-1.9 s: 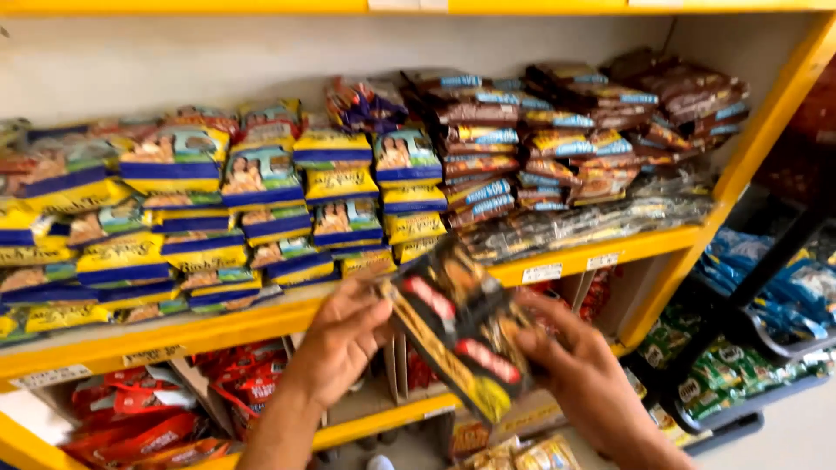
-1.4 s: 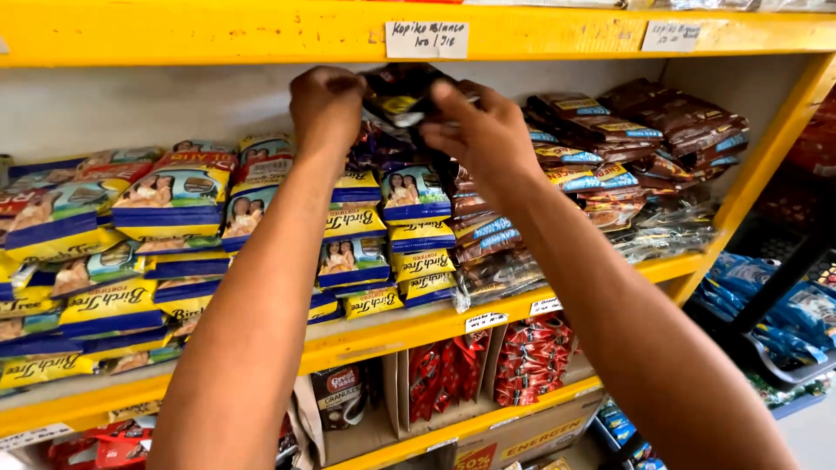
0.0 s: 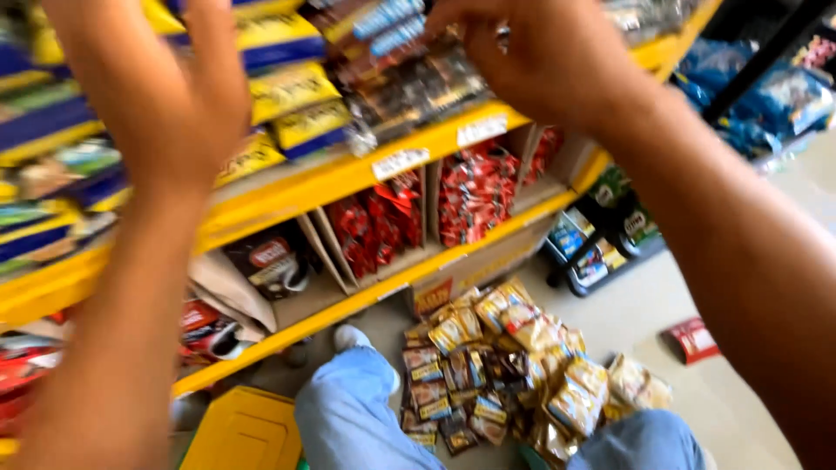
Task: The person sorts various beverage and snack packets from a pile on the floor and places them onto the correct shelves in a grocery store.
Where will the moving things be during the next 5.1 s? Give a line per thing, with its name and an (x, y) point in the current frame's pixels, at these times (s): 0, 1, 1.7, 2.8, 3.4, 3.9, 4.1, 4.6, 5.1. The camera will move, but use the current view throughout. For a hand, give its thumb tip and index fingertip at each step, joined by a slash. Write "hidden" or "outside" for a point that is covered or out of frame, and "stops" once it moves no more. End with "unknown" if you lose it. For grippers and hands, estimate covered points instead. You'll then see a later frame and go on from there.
brown Energen chocolate sachet strip: (464, 369) (464, 369) (470, 367) (457, 372) (502, 372) (518, 375) (494, 405) (481, 402) (500, 344)

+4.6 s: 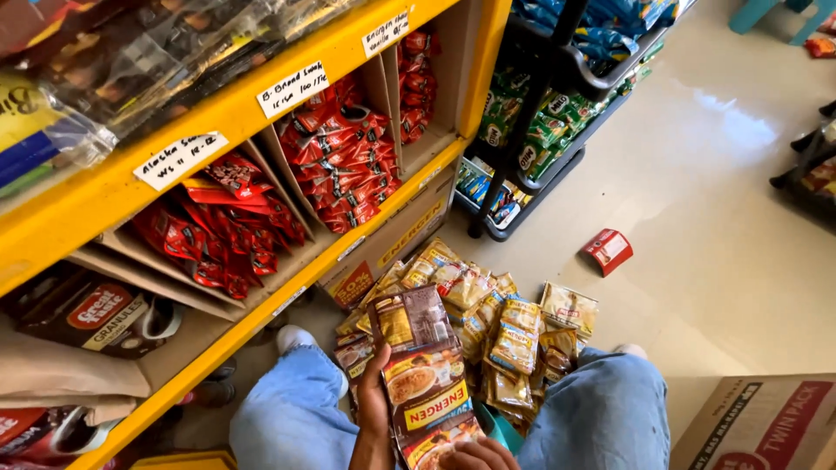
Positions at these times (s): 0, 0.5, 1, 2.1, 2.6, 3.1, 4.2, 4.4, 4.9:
brown Energen chocolate sachet strip: (425, 379) (414, 319) (454, 297) (416, 330) (421, 340) (444, 288) outside outside outside
left hand: (378, 347)/(402, 333) (385, 326)/(428, 301) (395, 286)/(435, 256) (409, 324)/(413, 310) (404, 328)/(395, 312) (408, 272)/(393, 241) outside outside outside
right hand: (450, 463)/(448, 455) (530, 376)/(536, 344) (437, 386)/(433, 359) (508, 279)/(515, 295) (465, 367)/(448, 347) (505, 313)/(487, 291) outside outside outside

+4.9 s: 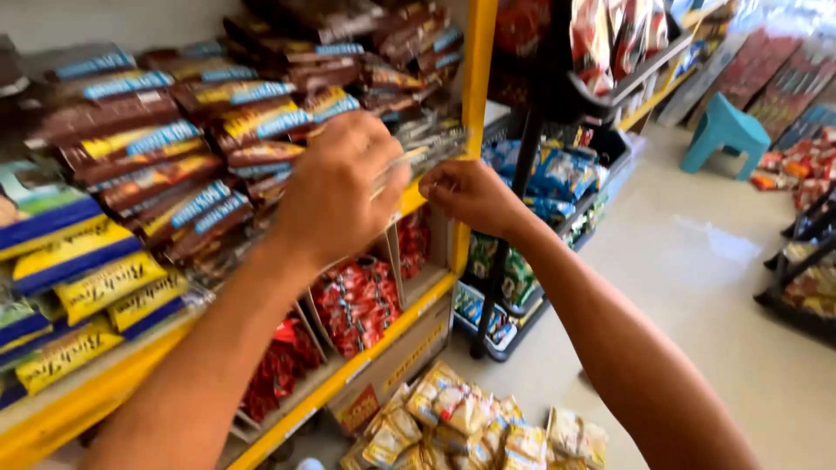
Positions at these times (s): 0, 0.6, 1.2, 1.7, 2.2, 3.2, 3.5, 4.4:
brown Energen chocolate sachet strip: hidden outside (396, 446) outside outside (480, 455) outside outside
left hand: (402, 171)/(393, 160) outside outside (375, 430)/(374, 431) (375, 425)/(376, 424) (467, 469)/(470, 435) outside outside/(429, 468)
right hand: (426, 195)/(427, 198) (460, 389)/(459, 391) (396, 469)/(382, 450) outside outside (519, 453)/(474, 418) (524, 405)/(488, 369) outside

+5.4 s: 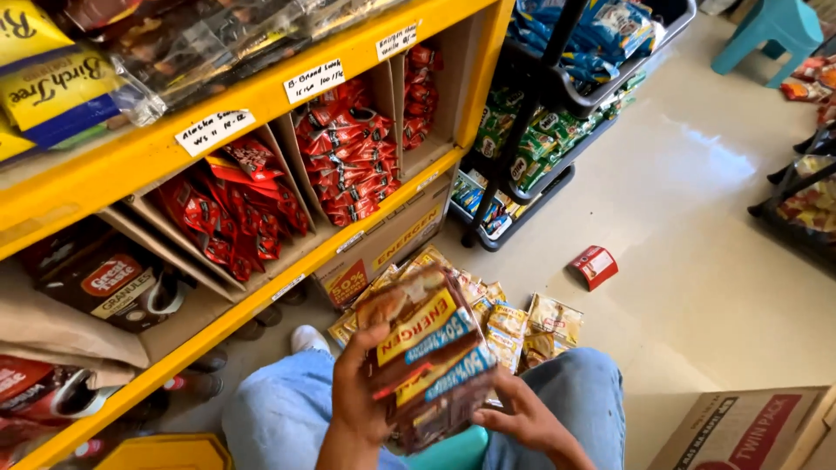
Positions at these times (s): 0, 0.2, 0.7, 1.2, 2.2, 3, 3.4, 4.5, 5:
brown Energen chocolate sachet strip: (428, 355) (397, 341) (448, 363) (459, 353) (431, 204) outside outside outside outside
left hand: (381, 332)/(410, 307) (362, 319)/(366, 277) (439, 381)/(443, 341) (442, 371)/(445, 322) (395, 174)/(380, 134) outside outside outside outside
right hand: (476, 421)/(474, 375) (524, 453)/(500, 407) (481, 378)/(466, 337) (546, 360)/(534, 329) (519, 230)/(489, 213) outside outside outside outside

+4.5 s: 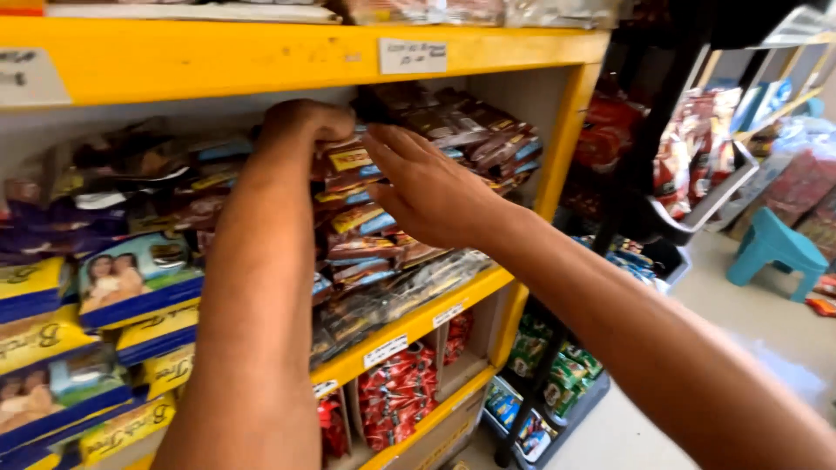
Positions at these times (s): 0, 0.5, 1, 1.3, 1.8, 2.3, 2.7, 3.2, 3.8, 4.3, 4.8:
brown Energen chocolate sachet strip: (346, 150) (348, 176) hidden hidden hidden hidden hidden hidden hidden hidden hidden
right hand: (374, 199)/(365, 155) (415, 251)/(405, 217) unknown

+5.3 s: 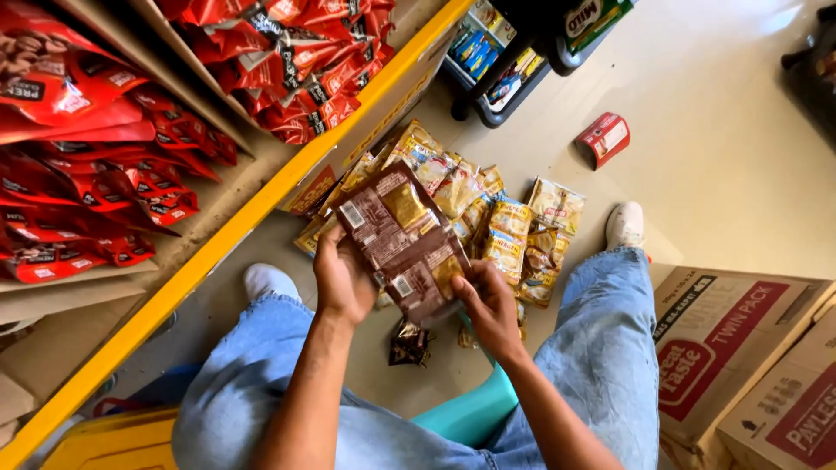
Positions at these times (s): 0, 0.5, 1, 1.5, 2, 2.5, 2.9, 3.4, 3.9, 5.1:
brown Energen chocolate sachet strip: (402, 242) (407, 252) (383, 240) (366, 249) (384, 286) (382, 311) (417, 340) (419, 387) hidden hidden
small black and gold sachet: (410, 343) (410, 343) (410, 343) (423, 320) (409, 312) hidden hidden hidden hidden hidden
left hand: (340, 224)/(378, 211) (372, 245)/(381, 219) (381, 253)/(374, 227) (369, 251)/(357, 237) (390, 280)/(380, 263) (387, 318)/(380, 290) (411, 365)/(397, 329) outside/(388, 392) unknown
right hand: (456, 283)/(455, 274) (453, 297)/(425, 263) (429, 269)/(415, 248) (418, 306)/(426, 312) (410, 323)/(410, 321) (437, 285)/(415, 268) (446, 340)/(436, 308) (450, 460)/(430, 357) unknown

